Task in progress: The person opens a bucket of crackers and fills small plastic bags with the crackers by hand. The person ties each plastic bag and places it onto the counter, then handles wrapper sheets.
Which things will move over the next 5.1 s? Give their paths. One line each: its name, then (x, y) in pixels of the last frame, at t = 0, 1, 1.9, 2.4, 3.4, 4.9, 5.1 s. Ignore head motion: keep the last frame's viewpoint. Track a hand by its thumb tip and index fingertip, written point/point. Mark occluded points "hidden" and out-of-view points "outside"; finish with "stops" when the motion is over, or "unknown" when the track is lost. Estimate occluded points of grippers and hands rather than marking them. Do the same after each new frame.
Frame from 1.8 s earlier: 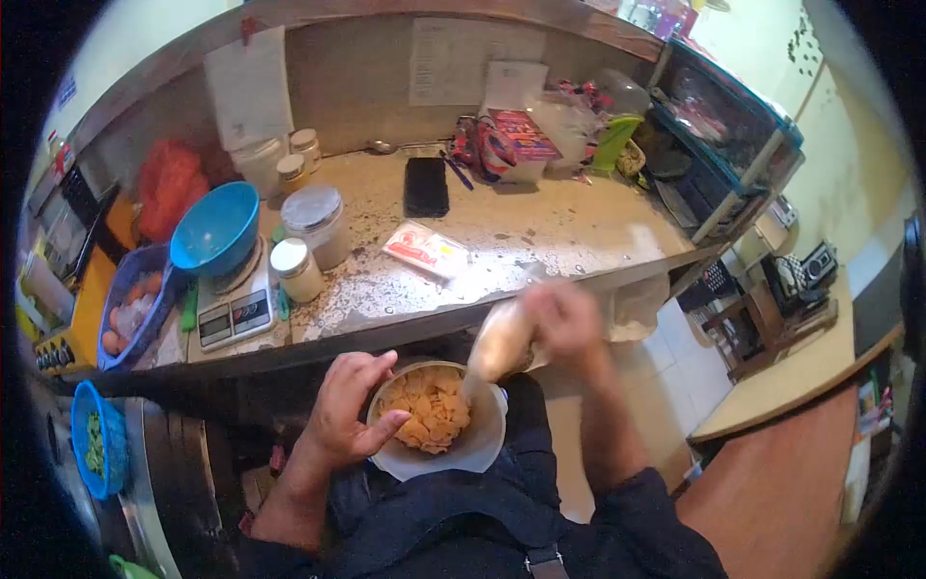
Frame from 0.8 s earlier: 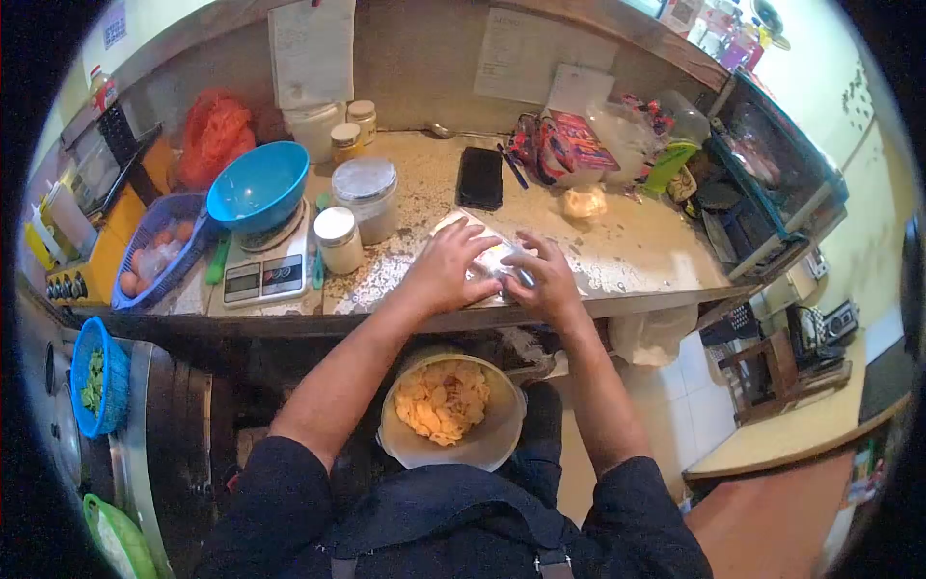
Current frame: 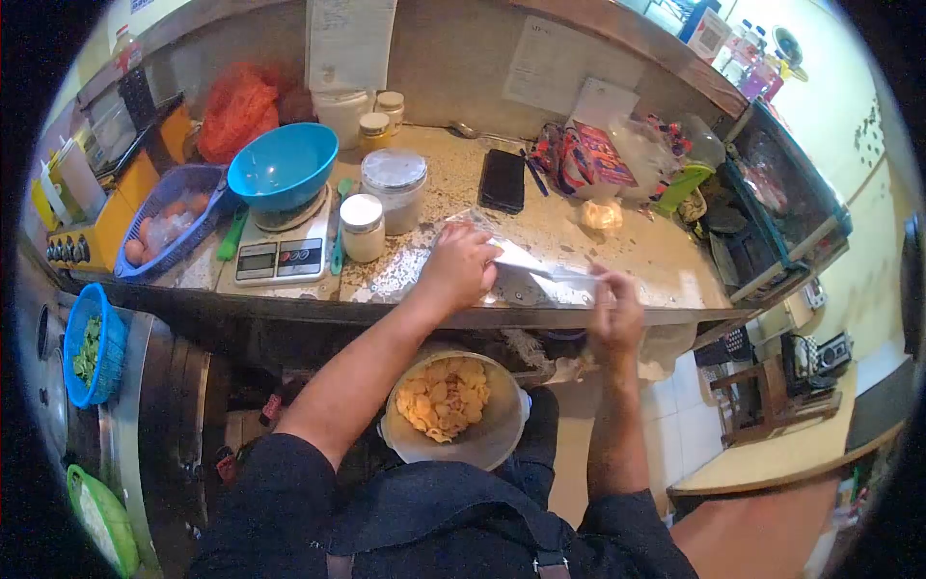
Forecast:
small clear plastic bag: (547, 269) (615, 336) (535, 368) (493, 402) (413, 441) (403, 433) (433, 442)
round pale cracker: hidden hidden hidden hidden hidden (471, 412) (529, 527)
left hand: (490, 265)/(497, 252) (523, 312)/(519, 255) (534, 383)/(522, 352) (442, 387)/(439, 370) (390, 428)/(399, 431) (371, 418)/(373, 424) (420, 434)/(415, 439)
right hand: (595, 283)/(601, 277) (657, 318)/(657, 314) (542, 338)/(558, 326) (529, 392)/(529, 355) (465, 430)/(472, 423) (484, 413)/(489, 411) (552, 499)/(546, 490)

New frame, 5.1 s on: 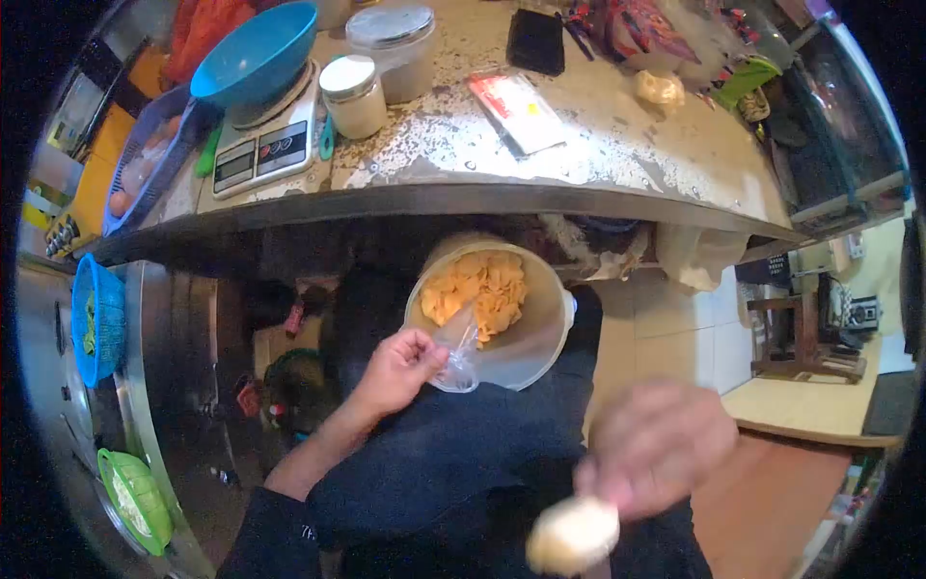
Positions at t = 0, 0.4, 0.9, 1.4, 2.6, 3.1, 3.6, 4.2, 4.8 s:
small clear plastic bag: (457, 359) (457, 349) (447, 355) (460, 335) (477, 327) (473, 353) (447, 358) (447, 339) (478, 318)
small bunch of crackers: hidden hidden hidden (493, 299) (478, 327) hidden hidden hidden hidden
left hand: (440, 350)/(435, 356) (443, 349)/(440, 345) (443, 361)/(434, 363) (451, 343)/(445, 346) (480, 338)/(475, 322) (475, 362)/(473, 346) (445, 358)/(438, 352) (442, 339)/(428, 334) (477, 335)/(470, 310)
right hand: (612, 494)/(605, 479) (547, 342)/(530, 327) (452, 294)/(440, 279) (505, 307)/(509, 299) (495, 355)/(492, 339) (493, 355)/(494, 340) (471, 292)/(457, 272) (495, 311)/(496, 295) (520, 312)/(521, 297)

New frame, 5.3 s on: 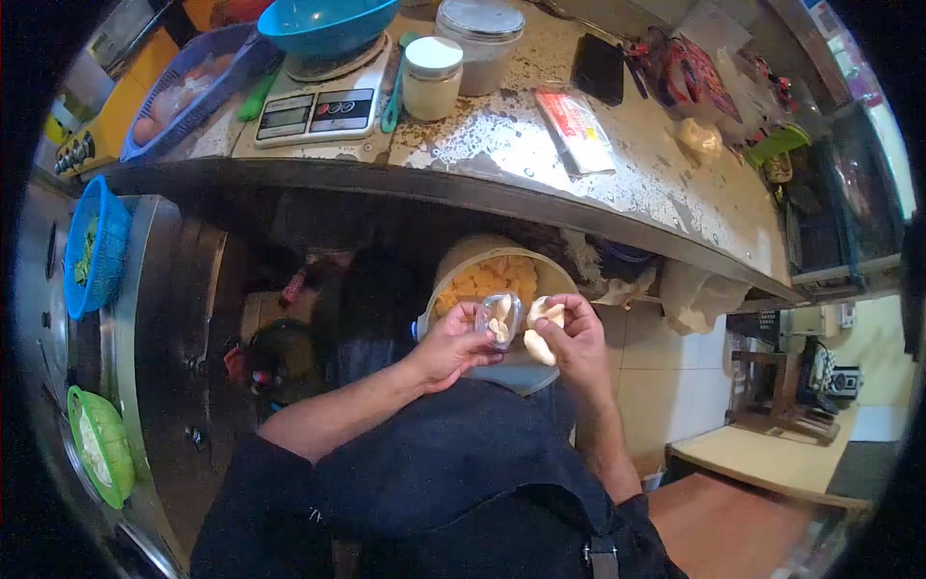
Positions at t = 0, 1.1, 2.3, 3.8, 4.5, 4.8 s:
small clear plastic bag: (498, 320) (496, 316) (442, 355) (500, 324) stops
handful of crackers: (541, 329) (517, 333) hidden hidden hidden hidden
handful of crackers: hidden hidden hidden (545, 318) (545, 317) (523, 316)
left hand: (494, 332)/(489, 313) (485, 327)/(485, 311) (425, 348)/(423, 345) (490, 334)/(488, 317) (491, 332)/(489, 315) (488, 326)/(485, 309)
right hand: (540, 319)/(549, 303) (519, 315)/(529, 291) (478, 331)/(482, 314) (526, 313)/(530, 307) (559, 294)/(544, 286) (522, 323)/(527, 299)

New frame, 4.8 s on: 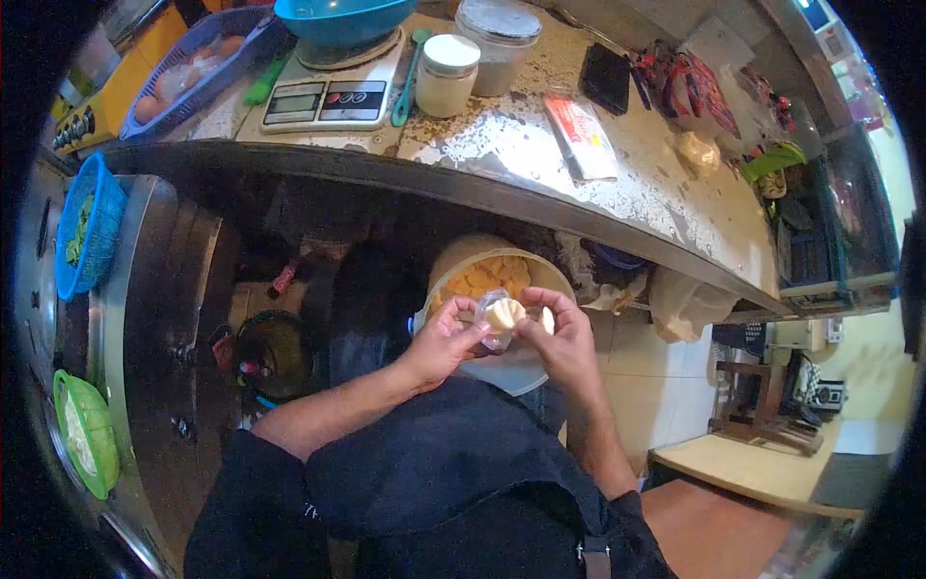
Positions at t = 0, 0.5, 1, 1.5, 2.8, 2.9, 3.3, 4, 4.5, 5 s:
small clear plastic bag: (495, 320) (496, 320) (458, 352) (447, 355) (493, 327) (491, 326) (489, 333) (476, 336) (440, 322) (448, 322)
handful of crackers: hidden hidden hidden hidden (528, 332) (525, 331) (506, 313) (541, 309) (581, 319) hidden
left hand: (485, 324)/(482, 307) (484, 329)/(481, 306) (447, 352)/(447, 331) (435, 347)/(433, 344) (479, 330)/(478, 322) (478, 328)/(477, 320) (478, 329)/(478, 321) (475, 330)/(468, 322) (426, 306)/(422, 303) (429, 303)/(428, 297)
right hand: (520, 322)/(526, 299) (501, 333)/(508, 304) (498, 318)/(503, 293) (478, 353)/(477, 334) (531, 324)/(526, 301) (534, 323)/(527, 299) (514, 312)/(517, 280) (554, 313)/(560, 286) (590, 337)/(605, 316) outside

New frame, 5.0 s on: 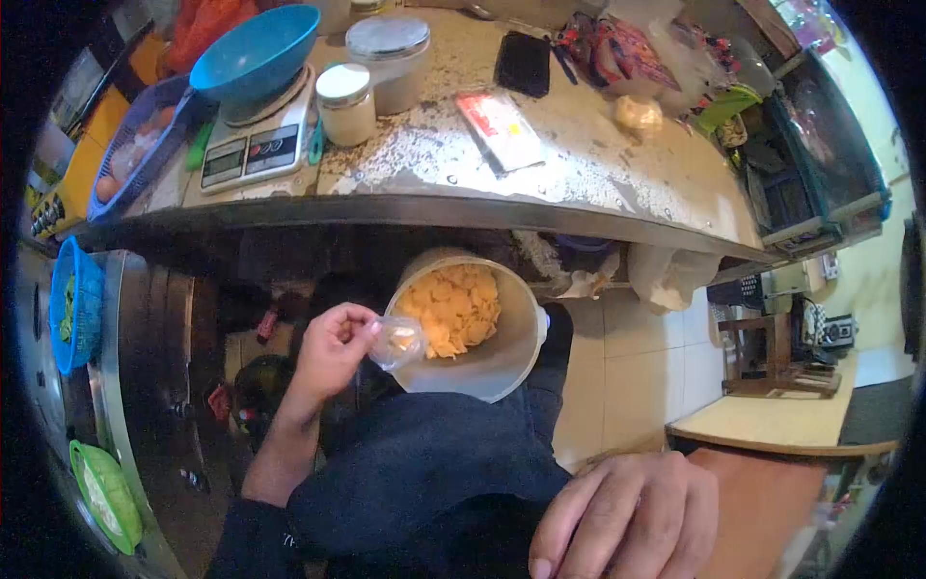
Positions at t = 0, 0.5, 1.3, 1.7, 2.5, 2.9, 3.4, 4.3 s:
small clear plastic bag: (398, 342) (442, 320) (456, 336) (422, 370) (444, 262) (427, 261) (420, 244) (515, 273)
left hand: (376, 326)/(375, 320) (392, 278)/(408, 247) (497, 295)/(506, 299) (472, 335)/(486, 322) (507, 335)/(502, 272) (478, 332)/(514, 309) (459, 311)/(509, 316) (484, 341)/(469, 331)
right hand: outside (450, 343)/(441, 322) (477, 211)/(483, 214) (465, 371)/(425, 317) (490, 304)/(494, 286) (455, 349)/(446, 342) (484, 324)/(453, 312) (504, 366)/(508, 350)

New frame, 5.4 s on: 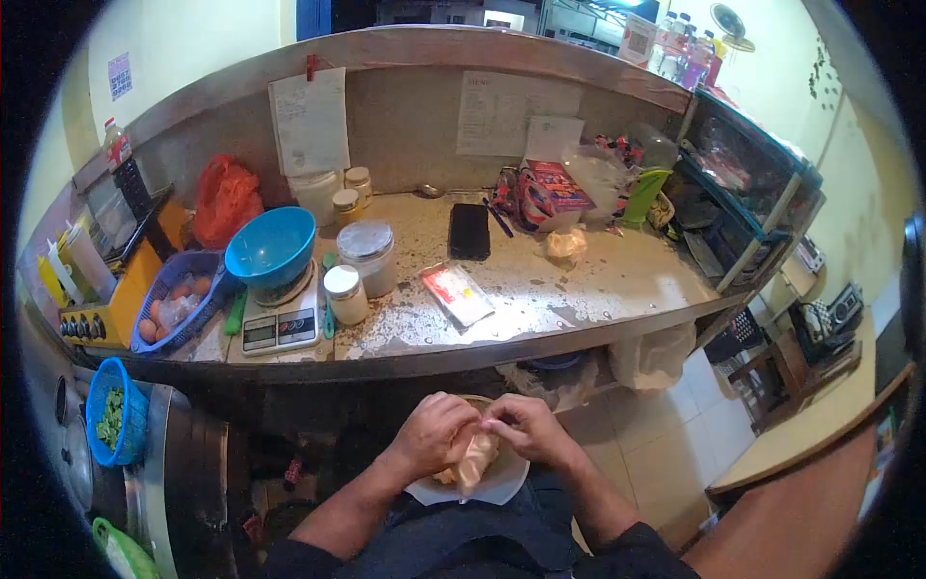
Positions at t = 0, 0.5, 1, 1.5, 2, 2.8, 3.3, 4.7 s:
small clear plastic bag: (475, 459) (467, 440) (470, 444) (479, 426) (484, 456) (484, 458) (483, 452) (468, 481)
left hand: (471, 429)/(476, 420) (467, 430)/(469, 420) (465, 417)/(461, 418) (474, 425)/(468, 422) (468, 428)/(476, 416) (467, 441)/(466, 432) (473, 429)/(471, 421) (463, 453)/(458, 448)
right hand: (487, 427)/(490, 419) (479, 424)/(479, 432) (473, 432)/(472, 414) (481, 434)/(481, 419) (481, 425)/(482, 419) (475, 446)/(475, 436) (488, 433)/(480, 422) (473, 451)/(468, 441)

